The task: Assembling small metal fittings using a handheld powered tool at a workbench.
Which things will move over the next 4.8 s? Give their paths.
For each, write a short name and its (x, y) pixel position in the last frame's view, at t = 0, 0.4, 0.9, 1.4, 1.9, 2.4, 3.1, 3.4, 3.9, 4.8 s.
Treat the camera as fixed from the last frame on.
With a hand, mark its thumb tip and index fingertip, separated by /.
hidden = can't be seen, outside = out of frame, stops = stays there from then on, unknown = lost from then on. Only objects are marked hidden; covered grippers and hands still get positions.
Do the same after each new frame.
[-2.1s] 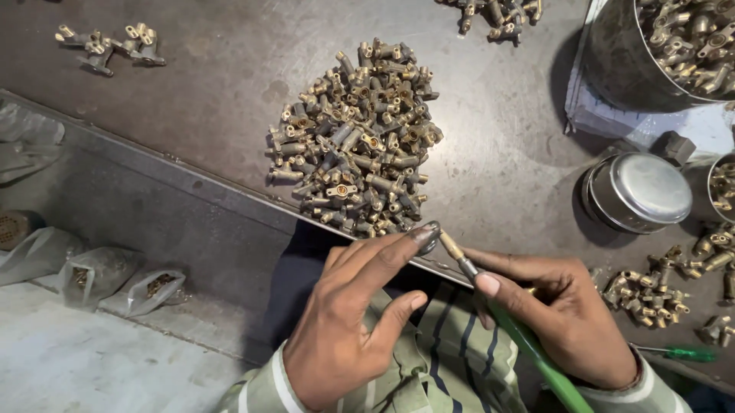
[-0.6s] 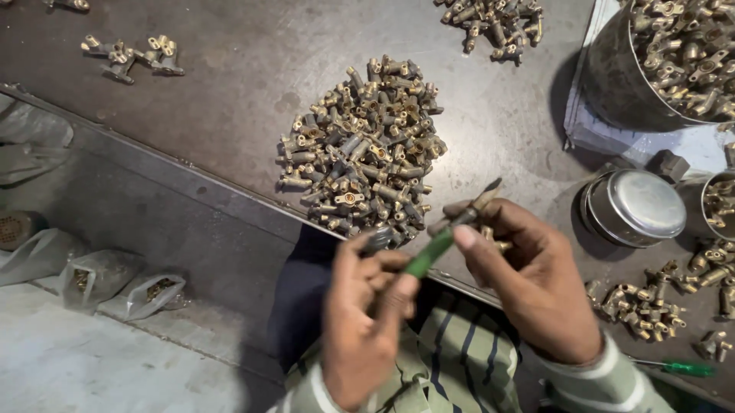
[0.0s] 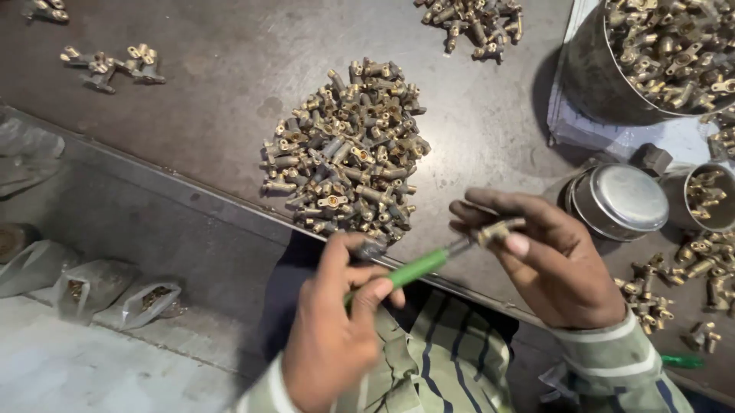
green-handled tool: (413, 271) (395, 269) (406, 275) (394, 266) (408, 271) (416, 280) (409, 281) (399, 276) (408, 275) (403, 281)
brass valve fitting: (494, 231) (454, 236) (464, 243) (466, 222) (471, 219) (469, 220) (483, 243) (469, 235) (482, 229) (505, 225)
left hand: (381, 276)/(372, 244) (364, 277)/(354, 240) (376, 283)/(368, 250) (369, 280)/(354, 249) (380, 283)/(374, 252) (396, 291)/(399, 270) (397, 288)/(384, 252) (383, 285)/(374, 250) (394, 285)/(378, 247) (390, 296)/(371, 266)
right hand: (516, 239)/(492, 197) (485, 247)/(463, 214) (479, 226)/(463, 201) (494, 223)/(470, 205) (493, 222)/(480, 203) (486, 221)/(472, 208) (539, 237)/(511, 244) (484, 233)/(473, 222) (503, 230)/(486, 213) (528, 227)/(512, 205)

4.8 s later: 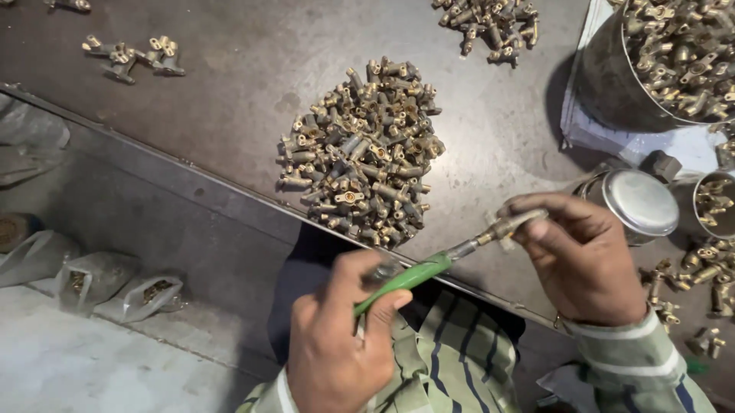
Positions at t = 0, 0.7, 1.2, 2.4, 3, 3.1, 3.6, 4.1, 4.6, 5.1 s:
green-handled tool: (413, 276) (398, 277) (394, 261) (344, 260) (342, 257) (342, 258) (373, 250) (425, 247) (378, 285) (387, 282)
brass valve fitting: (513, 225) (479, 243) hidden hidden hidden hidden hidden hidden hidden hidden
brass valve fitting: hidden hidden hidden (432, 182) (424, 196) (424, 192) (475, 202) (472, 225) (419, 252) (435, 240)
left hand: (400, 291)/(381, 261) (382, 288)/(360, 248) (386, 272)/(360, 237) (336, 274)/(310, 251) (333, 270)/(308, 248) (334, 271)/(308, 249) (367, 260)/(339, 231) (389, 280)/(409, 245) (368, 298)/(351, 264) (378, 289)/(361, 256)
right hand: (537, 227)/(521, 204) (493, 247)/(480, 227) (688, 114)/(681, 106) (432, 173)/(436, 161) (417, 165)/(419, 179) (417, 164)/(421, 177) (493, 191)/(474, 183) (481, 230)/(463, 217) (428, 256)/(407, 237) (436, 245)/(423, 222)

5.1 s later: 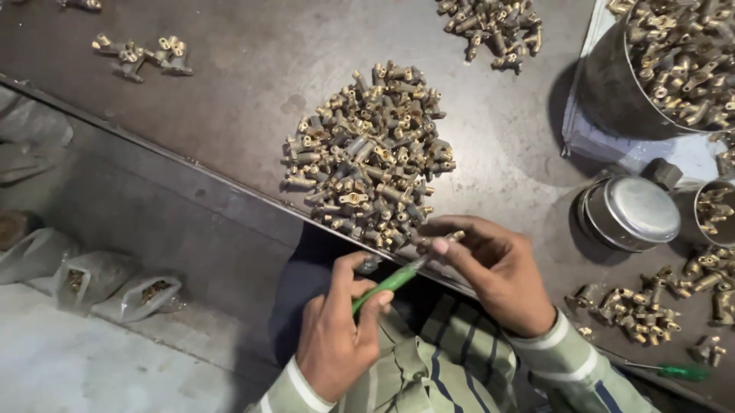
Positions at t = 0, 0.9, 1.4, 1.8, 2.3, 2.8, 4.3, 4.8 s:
green-handled tool: (393, 282) (533, 327) (535, 342) (532, 347) (518, 326) (403, 256) (439, 264) (429, 272)
brass valve fitting: (441, 242) hidden hidden hidden hidden (504, 215) (501, 223) (530, 206)
left hand: (384, 289)/(367, 255) (433, 304)/(428, 233) (448, 316)/(456, 241) (444, 302)/(468, 232) (440, 299)/(446, 228) (378, 263)/(361, 229) (421, 281)/(409, 254) (412, 284)/(405, 253)
right hand: (442, 246)/(429, 224) (515, 281)/(494, 241) (514, 295)/(481, 258) (507, 297)/(481, 256) (509, 275)/(480, 240) (540, 211)/(511, 197) (526, 220)/(509, 210) (562, 198)/(540, 209)

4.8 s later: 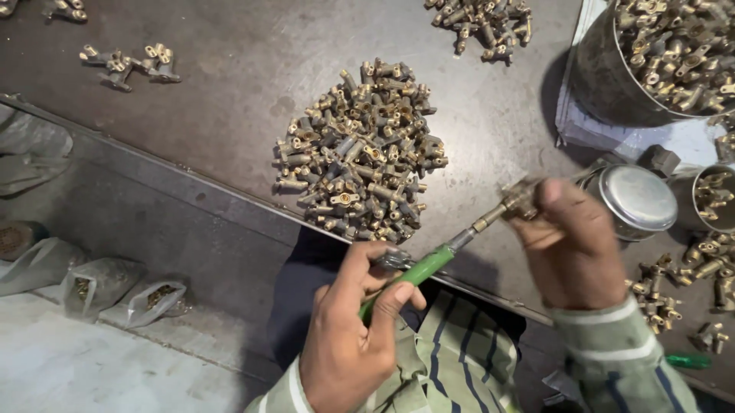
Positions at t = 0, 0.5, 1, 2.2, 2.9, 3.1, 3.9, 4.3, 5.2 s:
green-handled tool: (420, 271) (414, 255) (415, 278) (376, 260) (336, 266) (333, 266) (336, 266) (334, 268) (349, 262)
brass valve fitting: (521, 198) (481, 220) (514, 212) hidden hidden hidden hidden hidden hidden
left hand: (403, 284)/(395, 252) (384, 271)/(393, 257) (396, 285)/(385, 245) (366, 271)/(341, 237) (326, 279)/(304, 252) (324, 280)/(300, 249) (326, 281)/(300, 250) (326, 282)/(300, 252) (341, 275)/(316, 242)
right hand: (554, 189)/(532, 201) (498, 219)/(484, 214) (535, 220)/(519, 202) (647, 125)/(682, 84) (422, 192)/(428, 179) (425, 199)/(432, 190) (440, 186)/(446, 182) (440, 184)/(440, 183) (423, 188)/(421, 180)

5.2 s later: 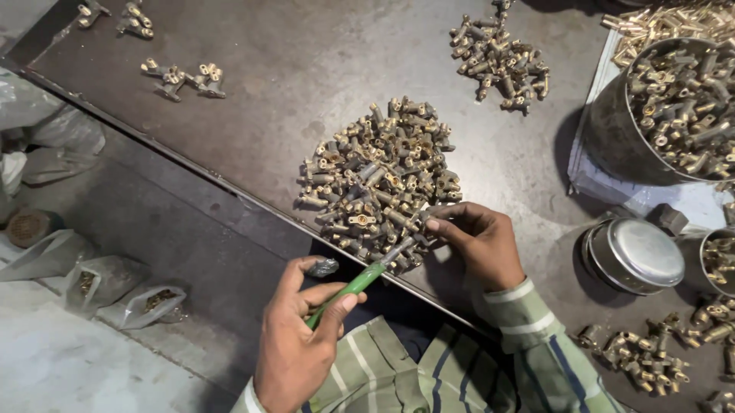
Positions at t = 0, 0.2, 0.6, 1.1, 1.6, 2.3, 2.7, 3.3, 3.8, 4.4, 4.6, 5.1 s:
green-handled tool: (359, 282) (359, 283) (384, 280) (394, 291) (374, 321) (407, 312) (506, 353) (525, 383) (521, 381) (436, 286) (416, 296) (415, 299)
brass valve fitting: (431, 218) (422, 219) (434, 234) (448, 247) (422, 285) (482, 278) hidden hidden hidden hidden (510, 263) (490, 269)
left hand: (352, 293)/(331, 260) (350, 294)/(330, 262) (372, 296)/(355, 261) (383, 307)/(374, 269) (364, 333)/(348, 300) (396, 324)/(379, 276) (426, 337)/(418, 269) (430, 331)/(449, 280) (416, 315)/(455, 273) (417, 310)/(394, 263) (394, 305)/(382, 278) (393, 306)/(386, 272)
right hand: (433, 223)/(433, 215) (429, 224)/(433, 211) (448, 251)/(445, 239) (446, 272)/(451, 258) (441, 305)/(441, 285) (501, 259)/(482, 243) (495, 303)/(473, 277) (493, 326)/(466, 297) (492, 324)/(466, 294) (475, 272)/(459, 262) (537, 254)/(508, 241) (505, 269)/(481, 244)

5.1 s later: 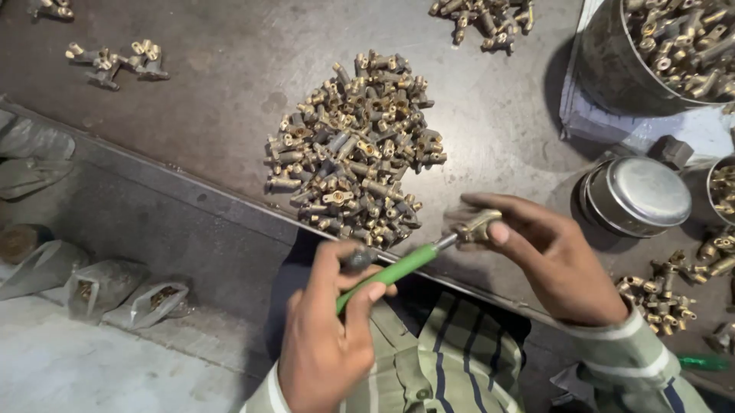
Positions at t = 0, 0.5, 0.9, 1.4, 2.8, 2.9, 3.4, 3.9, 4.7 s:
green-handled tool: (396, 271) (399, 269) (404, 278) (411, 287) (406, 264) (397, 263) (416, 285) (410, 272) (377, 270)
brass valve fitting: (478, 226) (478, 228) (479, 243) (481, 231) (475, 217) (469, 220) (502, 224) (479, 235) hidden
left hand: (374, 282)/(362, 247) (374, 284)/(364, 258) (377, 284)/(363, 247) (386, 290)/(390, 258) (388, 287)/(380, 264) (368, 282)/(376, 266) (398, 293)/(389, 257) (384, 290)/(381, 275) (366, 281)/(343, 244)
right hand: (493, 224)/(467, 200) (501, 214)/(475, 208) (494, 237)/(477, 227) (497, 229)/(483, 213) (509, 210)/(489, 209) (491, 225)/(474, 213) (532, 222)/(514, 207) (513, 224)/(483, 215) (638, 125)/(631, 119)

